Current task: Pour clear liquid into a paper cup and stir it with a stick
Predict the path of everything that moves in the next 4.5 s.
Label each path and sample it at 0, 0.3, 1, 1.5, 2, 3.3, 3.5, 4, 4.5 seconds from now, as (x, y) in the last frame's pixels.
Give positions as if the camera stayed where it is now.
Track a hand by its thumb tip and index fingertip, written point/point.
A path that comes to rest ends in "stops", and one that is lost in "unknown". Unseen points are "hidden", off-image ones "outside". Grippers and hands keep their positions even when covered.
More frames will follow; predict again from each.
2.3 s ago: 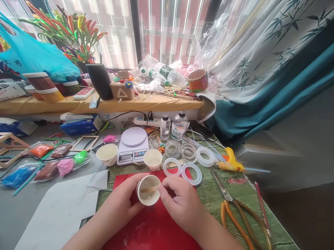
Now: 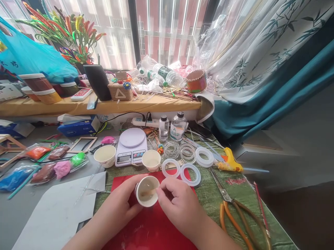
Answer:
wooden stirring stick: (151, 192) (154, 185) (152, 191) (153, 193) (149, 194) (153, 184) (153, 195) (152, 192) (148, 195)
right hand: (160, 188)/(164, 200) (161, 187)/(165, 199) (161, 186)/(166, 198) (161, 186)/(165, 197) (159, 189)/(166, 201) (162, 184)/(166, 197) (160, 189)/(165, 200) (160, 188)/(165, 199) (156, 194)/(159, 205)

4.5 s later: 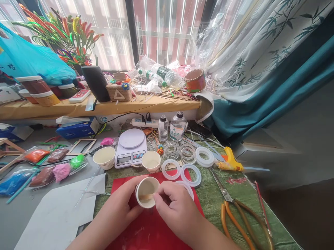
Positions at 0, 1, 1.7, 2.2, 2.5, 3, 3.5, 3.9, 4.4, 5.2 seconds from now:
wooden stirring stick: (148, 197) (152, 193) (153, 189) (153, 193) (155, 188) (153, 194) (152, 197) (153, 188) (153, 190) (155, 192)
right hand: (156, 196)/(159, 207) (160, 188)/(164, 197) (163, 194)/(166, 205) (163, 192)/(167, 203) stops

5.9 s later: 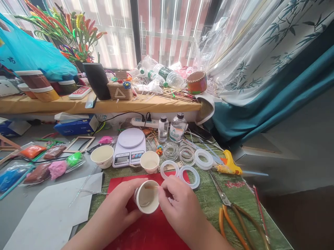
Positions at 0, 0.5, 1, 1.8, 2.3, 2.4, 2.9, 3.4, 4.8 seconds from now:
wooden stirring stick: (152, 187) (150, 197) (151, 195) (151, 190) (149, 194) (154, 190) (152, 188) (151, 194) (149, 196)

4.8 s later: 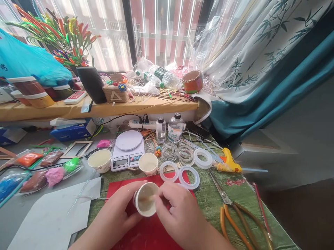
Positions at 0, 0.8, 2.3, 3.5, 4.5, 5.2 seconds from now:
wooden stirring stick: (148, 199) (148, 199) (152, 194) (150, 196) (153, 190) (151, 196)

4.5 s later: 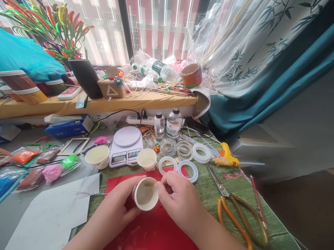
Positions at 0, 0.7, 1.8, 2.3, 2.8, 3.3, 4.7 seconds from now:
wooden stirring stick: (151, 185) (150, 191) (149, 191) (151, 187) (150, 194) (151, 186) (149, 191)
right hand: (159, 186)/(165, 196) (158, 189)/(164, 199) (157, 190)/(164, 199) (158, 189)/(166, 199) (159, 190)/(167, 199) (158, 190)/(165, 200) (163, 178)/(172, 194)

